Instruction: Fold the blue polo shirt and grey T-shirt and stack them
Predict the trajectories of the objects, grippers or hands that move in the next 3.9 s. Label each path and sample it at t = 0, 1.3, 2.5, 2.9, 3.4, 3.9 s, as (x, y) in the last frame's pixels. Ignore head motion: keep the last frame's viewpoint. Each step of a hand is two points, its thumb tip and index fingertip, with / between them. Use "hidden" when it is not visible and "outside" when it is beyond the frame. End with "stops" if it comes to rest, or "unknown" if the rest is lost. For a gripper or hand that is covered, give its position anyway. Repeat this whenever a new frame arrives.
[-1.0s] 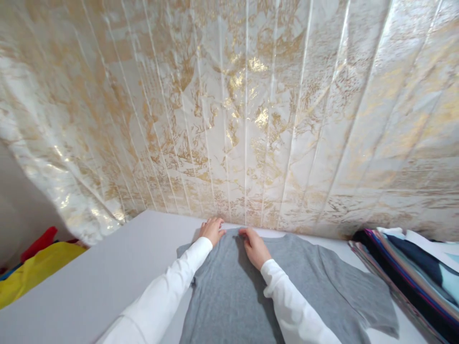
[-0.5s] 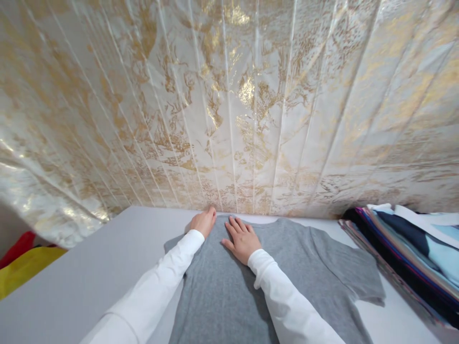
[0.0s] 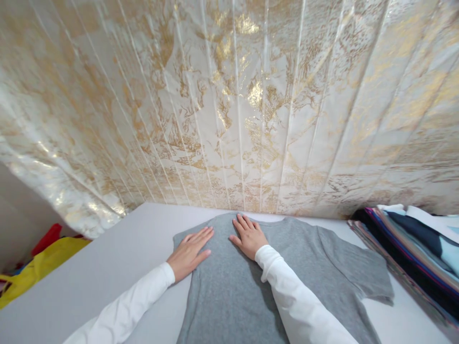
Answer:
grey T-shirt: (262, 291) (262, 291) (262, 291) outside outside (262, 318)
left hand: (211, 251)/(218, 234) outside/(233, 310) outside outside outside outside
right hand: (229, 237)/(233, 221) outside/(311, 311) outside outside unknown

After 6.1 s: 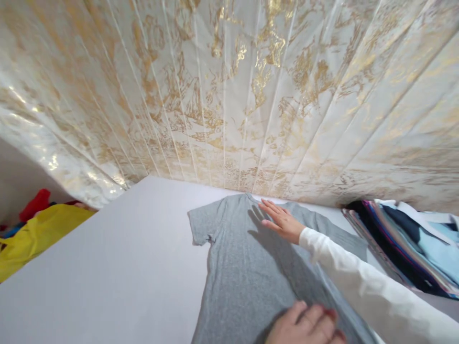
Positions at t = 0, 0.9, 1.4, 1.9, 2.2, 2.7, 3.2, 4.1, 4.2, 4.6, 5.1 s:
grey T-shirt: (262, 272) (262, 272) (262, 272) (270, 291) (274, 296) (279, 300) (284, 307) (298, 316) (298, 316) (296, 317) (290, 307)
left hand: outside/(327, 324) outside outside outside outside outside outside outside outside outside outside
right hand: (263, 221)/(259, 205) (310, 253)/(306, 230) (349, 290)/(333, 264) outside outside outside outside outside outside outside outside

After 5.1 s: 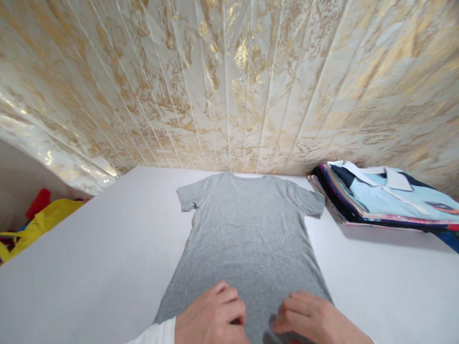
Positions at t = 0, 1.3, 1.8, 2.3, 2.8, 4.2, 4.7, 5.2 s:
left hand: outside (287, 312)/(302, 306) (217, 298)/(235, 283) (215, 276)/(224, 247) (200, 271)/(206, 256) outside/(224, 340) (235, 326)/(240, 329) (266, 342)/(265, 340)
right hand: (284, 324)/(277, 324) (257, 226)/(248, 206) (199, 207)/(197, 193) (231, 230)/(224, 209) (263, 266)/(252, 242) outside/(253, 342) (296, 314)/(290, 314) outside

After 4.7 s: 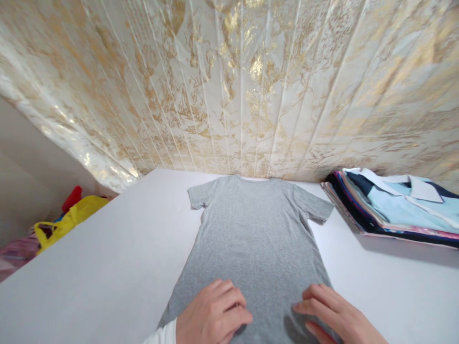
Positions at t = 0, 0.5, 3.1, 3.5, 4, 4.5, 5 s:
grey T-shirt: (255, 248) (252, 248) (254, 234) (254, 234) (256, 237) (255, 246) (252, 254)
left hand: (246, 323)/(250, 328) (276, 343)/(276, 342) unknown
right hand: (308, 320)/(301, 319) outside (275, 213)/(274, 199) (276, 196)/(280, 189) (281, 193)/(278, 189) (277, 194)/(282, 186) (276, 195)/(282, 186)

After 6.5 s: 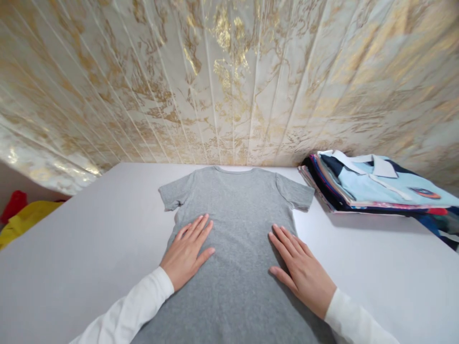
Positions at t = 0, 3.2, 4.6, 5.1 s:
left hand: (213, 249)/(214, 224) (188, 215)/(191, 199) (198, 204)/(192, 187) (203, 186)/(200, 176)
right hand: (271, 269)/(268, 236) (197, 183)/(199, 172) (204, 187)/(205, 176) (216, 187)/(214, 174)

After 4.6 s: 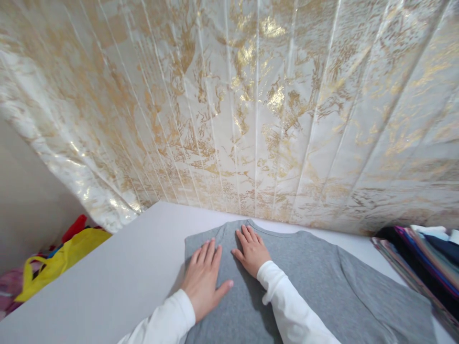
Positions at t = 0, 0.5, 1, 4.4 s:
left hand: (229, 280)/(223, 248) (235, 248)/(233, 232) (289, 272)/(277, 246) unknown
right hand: (236, 249)/(238, 231) (252, 254)/(250, 233) (306, 268)/(310, 247) (225, 265)/(227, 241)

